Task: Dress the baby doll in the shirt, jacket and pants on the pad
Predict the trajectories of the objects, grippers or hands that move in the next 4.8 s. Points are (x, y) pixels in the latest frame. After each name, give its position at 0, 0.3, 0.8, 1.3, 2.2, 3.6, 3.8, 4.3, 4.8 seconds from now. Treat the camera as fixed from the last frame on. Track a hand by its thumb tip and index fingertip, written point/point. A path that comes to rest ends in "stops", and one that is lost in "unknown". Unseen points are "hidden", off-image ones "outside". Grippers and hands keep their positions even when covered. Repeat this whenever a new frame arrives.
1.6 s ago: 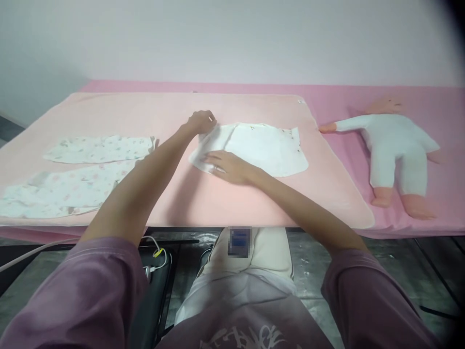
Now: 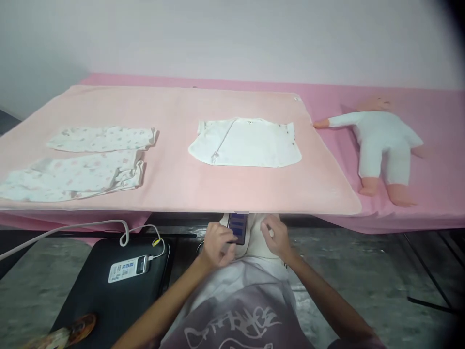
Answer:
right hand: (261, 225)/(262, 232) (248, 214)/(250, 215) (240, 220)/(244, 212) (231, 210)/(234, 211) (242, 241)/(245, 219) (253, 240)/(252, 223) (267, 243)/(264, 233) (259, 245)/(256, 237) (260, 243)/(256, 239)

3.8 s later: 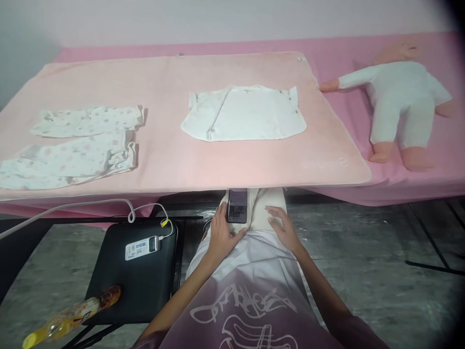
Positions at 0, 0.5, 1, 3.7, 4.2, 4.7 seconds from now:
baby doll: (401, 96) (401, 96) (401, 96) (402, 67) (260, 90) (254, 101)
left hand: (246, 228)/(226, 202) (244, 227)/(230, 205) (242, 224)/(231, 204) (331, 79)/(326, 75) (223, 78)/(213, 78) (212, 105)/(201, 94)

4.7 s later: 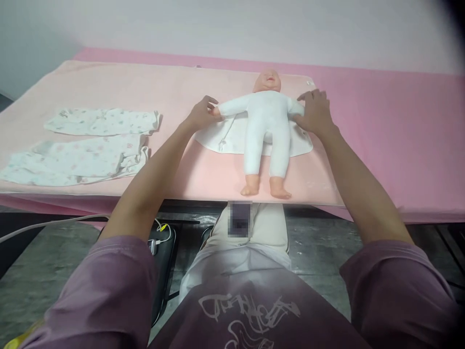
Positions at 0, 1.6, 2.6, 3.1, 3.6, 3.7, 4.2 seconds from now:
white baby wrap shirt: (240, 134) (238, 133) (240, 130) (271, 131) (269, 137) (272, 143) (268, 136)
baby doll: (268, 120) (270, 124) (270, 123) (242, 123) (248, 125) stops
left hand: (226, 118)/(216, 106) (219, 106)/(221, 106) (233, 108)/(230, 102) (230, 93)/(233, 100) (243, 84)/(238, 80) (273, 88)/(268, 80) (288, 98)/(280, 97)
right hand: (293, 102)/(298, 109) (238, 116)/(246, 109) (284, 116)/(285, 103) (261, 108)/(262, 98) (265, 132)/(263, 127) (266, 135)/(264, 130) (275, 125)/(281, 120)

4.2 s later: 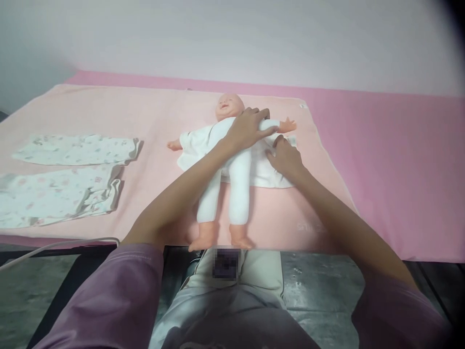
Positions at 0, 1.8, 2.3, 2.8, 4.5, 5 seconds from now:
white baby wrap shirt: (258, 165) (236, 154) (237, 152) (238, 149) (239, 150) (241, 140)
baby doll: (232, 153) (237, 157) (236, 149) (237, 150) (239, 143) (241, 135)
left hand: (276, 129)/(269, 127) (195, 144)/(196, 135) (188, 150)/(180, 142) (204, 143)/(197, 148) (208, 132)/(198, 133) (208, 133)/(193, 122)
right hand: (266, 152)/(273, 147) (275, 150)/(279, 146) (290, 158)/(295, 147) (283, 131)/(286, 144) (276, 141)/(288, 137) (278, 171)/(279, 167)

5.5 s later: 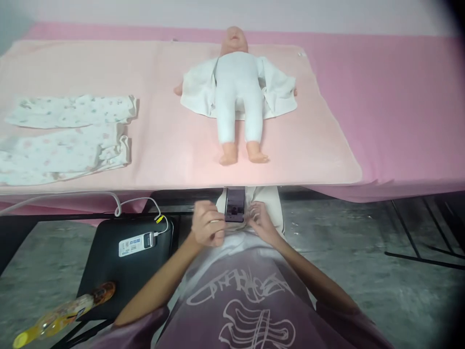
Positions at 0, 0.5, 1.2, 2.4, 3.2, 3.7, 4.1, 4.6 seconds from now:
left hand: (231, 216)/(226, 214) (220, 221)/(222, 216) (225, 197)/(226, 194) stops
right hand: (244, 216)/(249, 207) (239, 214)/(244, 209) (239, 212)/(243, 215) stops

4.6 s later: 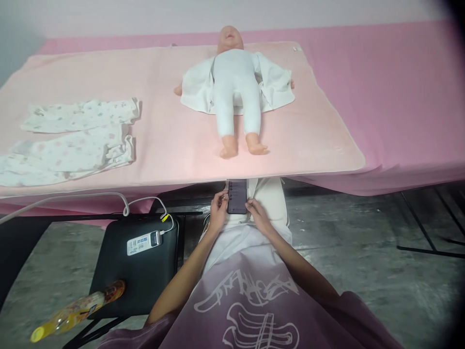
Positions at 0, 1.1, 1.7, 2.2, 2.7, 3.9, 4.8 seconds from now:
left hand: (228, 195)/(228, 193) (231, 185)/(230, 188) (233, 184)/(231, 187) (229, 183)/(230, 186) (231, 176)/(231, 178) (228, 176)/(230, 183) (217, 202)/(220, 202)
right hand: (246, 203)/(248, 209) (246, 204)/(247, 209) (247, 204)/(248, 209) (248, 203)/(248, 209) (248, 203)/(248, 210) (246, 204)/(247, 212) (256, 210)/(256, 217)

